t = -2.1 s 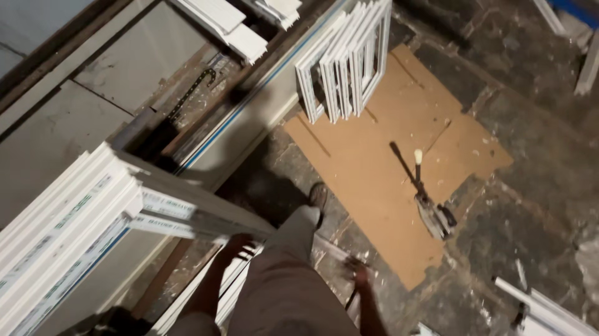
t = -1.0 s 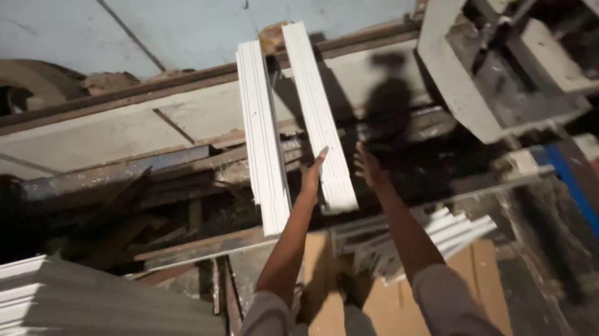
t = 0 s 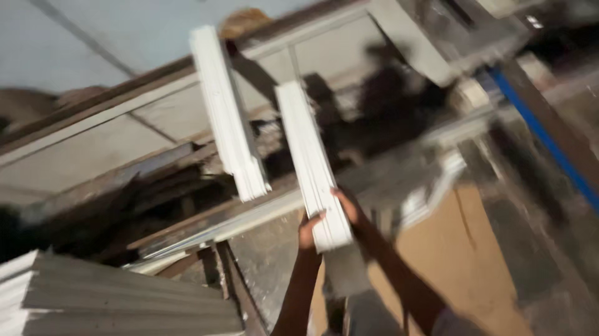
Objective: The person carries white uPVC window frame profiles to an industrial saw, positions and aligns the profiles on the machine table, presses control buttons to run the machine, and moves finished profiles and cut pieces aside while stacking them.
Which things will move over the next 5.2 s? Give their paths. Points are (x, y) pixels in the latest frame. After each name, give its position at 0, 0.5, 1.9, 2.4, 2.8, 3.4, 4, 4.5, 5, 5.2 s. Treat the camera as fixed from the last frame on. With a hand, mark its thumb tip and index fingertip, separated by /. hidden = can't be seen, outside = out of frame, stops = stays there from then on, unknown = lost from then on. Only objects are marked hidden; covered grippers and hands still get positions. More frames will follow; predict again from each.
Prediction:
long white uPVC profile: (316, 191) (371, 320) outside outside outside outside outside outside outside outside
long white uPVC profile: (316, 187) (375, 319) outside outside outside outside outside outside outside outside
short white uPVC profile: (314, 173) (380, 317) outside outside outside outside outside outside outside outside
short white uPVC profile: (314, 168) (383, 315) outside outside outside outside outside outside outside outside
left hand: (321, 216)/(325, 199) (343, 255)/(354, 243) outside outside outside outside (582, 5)/outside outside outside outside
right hand: (332, 189)/(322, 186) outside/(405, 333) outside outside outside outside outside (559, 5)/(545, 8) outside outside

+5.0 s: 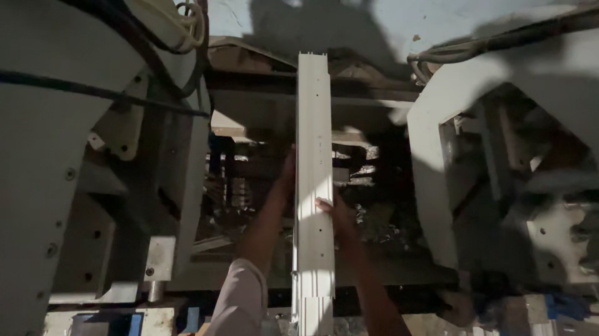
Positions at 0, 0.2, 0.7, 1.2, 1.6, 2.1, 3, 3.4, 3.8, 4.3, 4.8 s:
short white uPVC profile: (314, 175) (317, 175) (315, 163) (356, 191) (366, 203) (346, 189) (350, 206) (349, 200) stops
short white uPVC profile: (316, 174) (318, 173) (327, 164) (377, 187) (389, 195) (390, 192) (375, 206) (374, 200) (377, 198) stops
left hand: (295, 137)/(318, 143) (298, 149)/(313, 151) (299, 227)/(295, 216) (368, 241)/(359, 215) (387, 249)/(365, 225) (376, 226)/(342, 202) (379, 214)/(348, 191) (378, 210)/(345, 192) (382, 211)/(350, 192) (379, 210)/(346, 193) (377, 217)/(344, 198)
right hand: (319, 202)/(327, 186) (319, 201)/(328, 186) (315, 199)/(327, 171) (384, 222)/(372, 204) (396, 231)/(391, 205) (368, 215)/(395, 188) (352, 213)/(379, 192) (355, 217)/(378, 193) (356, 213)/(382, 188) (354, 215)/(380, 189) (371, 206)/(395, 188)

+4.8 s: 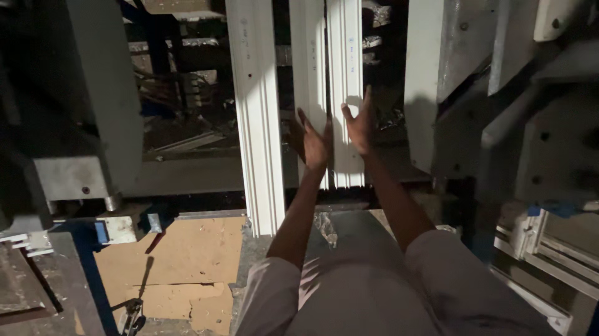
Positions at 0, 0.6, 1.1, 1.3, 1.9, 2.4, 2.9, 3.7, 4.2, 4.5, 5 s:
long white uPVC profile: (255, 82) (255, 82) (255, 82) (252, 82) (254, 76) (225, 71) (215, 75) (222, 82) (221, 80) (225, 85) (225, 85)
long white uPVC profile: (256, 78) (256, 78) (256, 78) (252, 76) (273, 77) (271, 83) (260, 88) (249, 88) stops
short white uPVC profile: (347, 73) (344, 70) (342, 58) stops
left hand: (336, 102)/(290, 80) (348, 180)/(334, 155) (235, 198)/(221, 190) (214, 159)/(228, 142) (256, 153)/(269, 144) (257, 153)/(214, 131) (241, 149)/(197, 133) (245, 179)/(195, 153) (238, 183)/(201, 172) (238, 182)/(201, 172) (243, 178)/(209, 168)
right hand: (332, 87)/(369, 58) (350, 96)/(359, 93) (316, 123)/(337, 95) (239, 137)/(272, 92) (239, 116)/(277, 72) (245, 128)/(268, 87) (235, 125)/(252, 84) (226, 144)/(261, 106) (227, 144)/(229, 100) (207, 112)/(194, 80) (217, 82)/(205, 50)

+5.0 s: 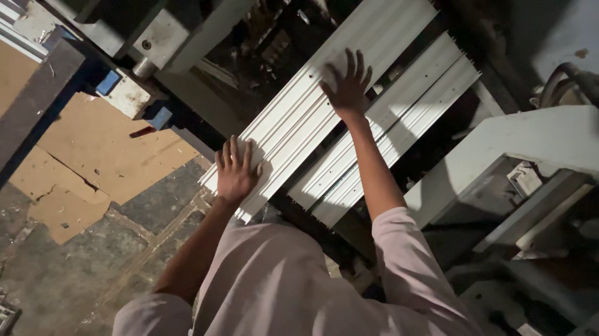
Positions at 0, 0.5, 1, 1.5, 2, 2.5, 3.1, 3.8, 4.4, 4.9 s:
short white uPVC profile: (398, 140) (398, 140) (398, 140) (398, 140) (398, 140) (391, 155) stops
right hand: (316, 79)/(331, 53) (345, 66)/(353, 35) (352, 70)/(359, 32) (347, 100)/(350, 83) (391, 81)/(421, 67) (383, 137)/(403, 132) (366, 134)/(384, 125) (377, 124)/(402, 111) (387, 159)/(408, 152) (406, 147)/(436, 139)

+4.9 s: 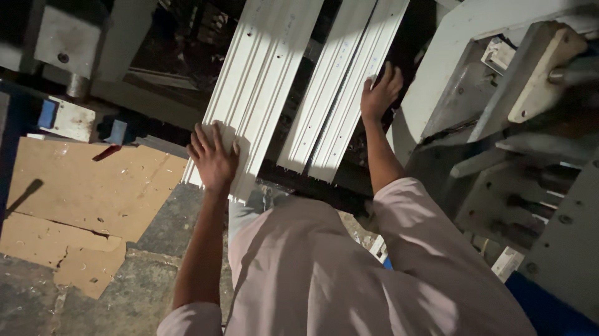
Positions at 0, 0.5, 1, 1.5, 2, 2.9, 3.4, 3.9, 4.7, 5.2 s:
long white uPVC profile: (251, 45) (251, 45) (251, 35) (242, 74) stops
long white uPVC profile: (277, 58) (277, 56) (282, 69) (322, 16) outside (287, 137) (284, 157) (303, 193) (264, 169) (265, 156)
left hand: (240, 133)/(212, 108) (241, 133)/(210, 102) (233, 129)/(207, 104) (284, 150)/(261, 115) (229, 161)/(235, 139) (146, 265)/(164, 219) (140, 260)/(149, 238) (183, 315)/(164, 283) (160, 255)/(158, 257) (161, 252)/(164, 250)
right hand: (369, 66)/(395, 44) (271, 58)/(289, 50) (279, 61)/(283, 64) (285, 70)/(305, 71) (259, 104)/(271, 75) (326, 108)/(299, 89) (313, 142)/(309, 124) (288, 204)/(324, 208) (278, 199)/(291, 191) outside

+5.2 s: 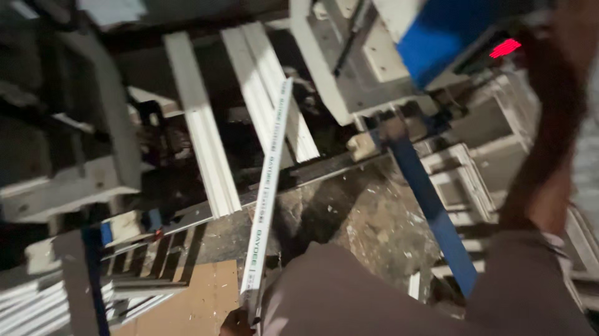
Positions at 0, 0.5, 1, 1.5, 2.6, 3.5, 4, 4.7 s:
long white uPVC profile: (268, 187) (271, 175) (262, 192) (264, 209) (272, 169) (284, 121) (276, 132) (280, 132)
small knife: hidden hidden (266, 272) (305, 295) hidden hidden hidden hidden
left hand: (245, 304)/(248, 305) (250, 292)/(250, 293) (259, 284)/(261, 285) (259, 289)/(259, 288) (277, 267)/(257, 259) (290, 281)/(285, 263) (140, 246)/(138, 240) (128, 254)/(135, 249)
right hand: (508, 36)/(516, 29) (452, 83)/(470, 61) (272, 275)/(272, 270) (309, 292)/(310, 289) (378, 157)/(406, 129) (287, 130)/(297, 121) (287, 142)/(292, 126) (302, 140)/(302, 132)

